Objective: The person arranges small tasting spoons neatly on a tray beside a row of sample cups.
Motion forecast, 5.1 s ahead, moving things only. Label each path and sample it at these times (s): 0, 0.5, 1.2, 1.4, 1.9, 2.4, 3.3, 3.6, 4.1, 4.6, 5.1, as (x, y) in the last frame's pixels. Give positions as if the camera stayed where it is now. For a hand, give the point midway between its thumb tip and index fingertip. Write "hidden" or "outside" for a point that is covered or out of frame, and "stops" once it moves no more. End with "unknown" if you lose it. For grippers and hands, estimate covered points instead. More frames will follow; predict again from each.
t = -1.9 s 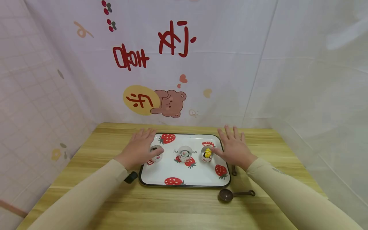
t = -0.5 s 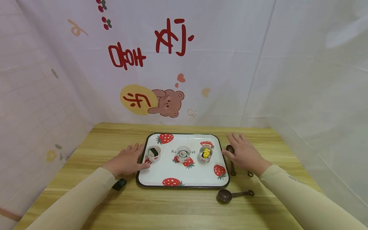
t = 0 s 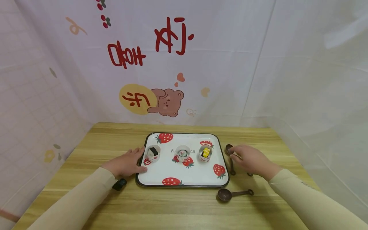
brown plastic tasting spoon: (234, 194) (234, 194) (234, 194) (234, 194) (234, 194) (234, 194) (235, 194) (234, 194) (232, 195) (220, 182) (208, 168)
right hand: (231, 156) (238, 178) (246, 198) (247, 200) (247, 197) (246, 196) (241, 198) (240, 197) (239, 198) (228, 189) (215, 177)

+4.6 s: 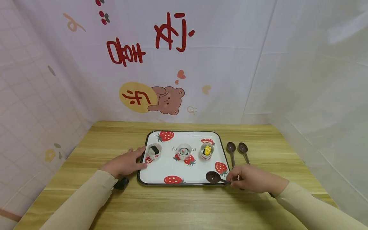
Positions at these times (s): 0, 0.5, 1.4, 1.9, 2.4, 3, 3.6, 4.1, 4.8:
brown plastic tasting spoon: (222, 180) (210, 167) (190, 155) (181, 151) (176, 149) (172, 149) (170, 151) (170, 153) (168, 156)
right hand: (230, 187) (217, 175) (198, 168) (187, 166) (180, 166) (174, 168) (172, 170) stops

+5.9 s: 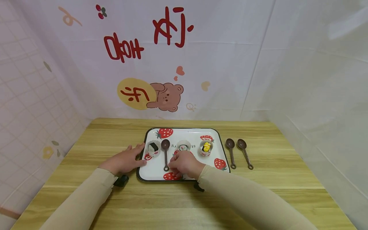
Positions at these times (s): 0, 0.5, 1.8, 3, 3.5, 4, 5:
right hand: (169, 168) (172, 163) (210, 151) (232, 144) (237, 144) (241, 145) (248, 150)

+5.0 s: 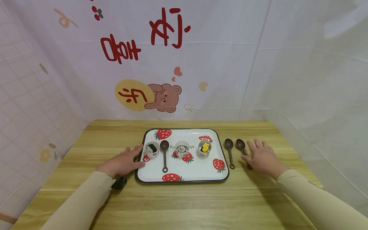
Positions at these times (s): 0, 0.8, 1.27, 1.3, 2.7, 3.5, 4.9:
brown plastic tasting spoon: (244, 153) (244, 153) (244, 153) (244, 153) (244, 153) (243, 153) (234, 138)
right hand: (246, 150) (249, 158) (250, 161) (250, 161) (249, 164) (251, 167) (239, 156)

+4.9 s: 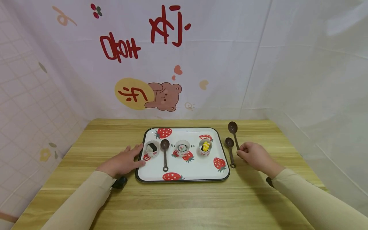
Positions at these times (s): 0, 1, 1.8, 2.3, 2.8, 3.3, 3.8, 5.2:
brown plastic tasting spoon: (235, 137) (220, 138) (210, 141) (202, 145) (197, 147) (197, 149) (196, 150) (195, 153)
right hand: (240, 155) (224, 158) (214, 161) (206, 164) (201, 167) (200, 167) (199, 169) (198, 170)

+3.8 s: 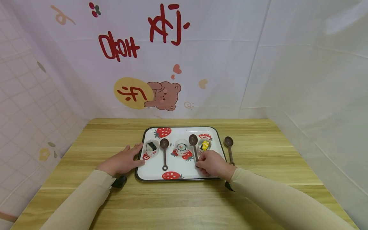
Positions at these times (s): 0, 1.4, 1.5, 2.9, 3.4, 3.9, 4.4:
right hand: (198, 168) (197, 170) (197, 170) (204, 165) (217, 158) (230, 155) (233, 156)

